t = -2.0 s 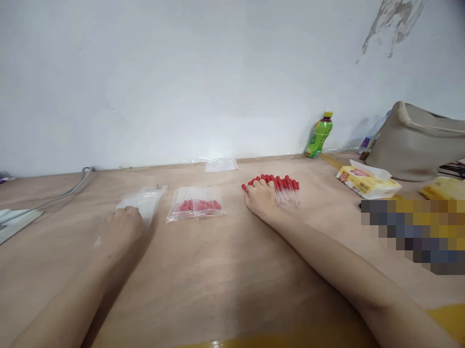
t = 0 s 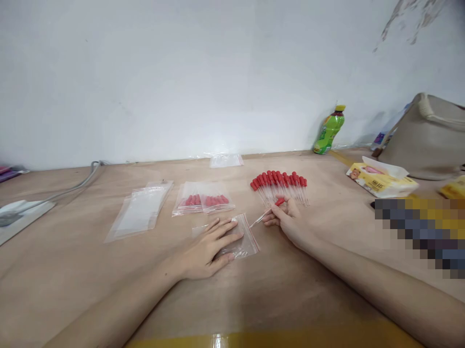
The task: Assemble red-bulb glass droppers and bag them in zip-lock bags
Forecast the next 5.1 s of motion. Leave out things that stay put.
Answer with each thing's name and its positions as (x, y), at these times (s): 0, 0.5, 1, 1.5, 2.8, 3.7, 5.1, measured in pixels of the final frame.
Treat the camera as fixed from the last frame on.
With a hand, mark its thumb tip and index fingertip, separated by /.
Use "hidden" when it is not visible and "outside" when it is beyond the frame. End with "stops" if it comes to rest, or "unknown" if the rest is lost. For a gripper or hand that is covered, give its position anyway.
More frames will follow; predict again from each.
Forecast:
clear zip-lock bag: (227, 239) (226, 239) (228, 240) (227, 240) (235, 238) stops
red-bulb glass dropper: (267, 213) (261, 218) (267, 215) (250, 240) (236, 244) stops
red-bulb glass dropper: hidden hidden hidden hidden (275, 189) (269, 182) (252, 231)
left hand: (232, 256)/(244, 235) (231, 257)/(243, 230) (230, 256)/(241, 224) (232, 254)/(245, 225) (223, 250)/(236, 237) (225, 253)/(237, 236) (229, 255)/(240, 225)
right hand: (270, 204)/(277, 199) (270, 207)/(271, 204) (276, 206)/(274, 202) (264, 246)/(264, 239) (270, 190)/(269, 191) (269, 163)/(272, 163) (266, 227)/(261, 228)

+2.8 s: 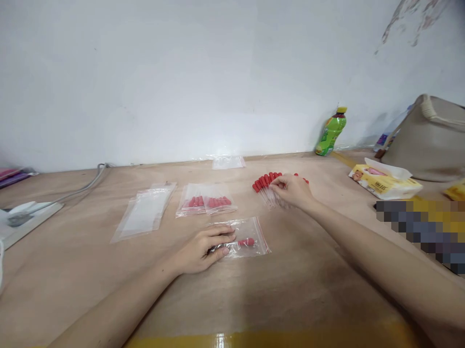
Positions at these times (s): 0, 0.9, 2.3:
red-bulb glass dropper: (277, 190) (270, 184) (254, 232)
left hand: (225, 251)/(238, 238) (227, 253)/(239, 236) (231, 255)/(241, 226)
right hand: (271, 191)/(271, 193) (271, 165)/(273, 164) (267, 228)/(263, 229)

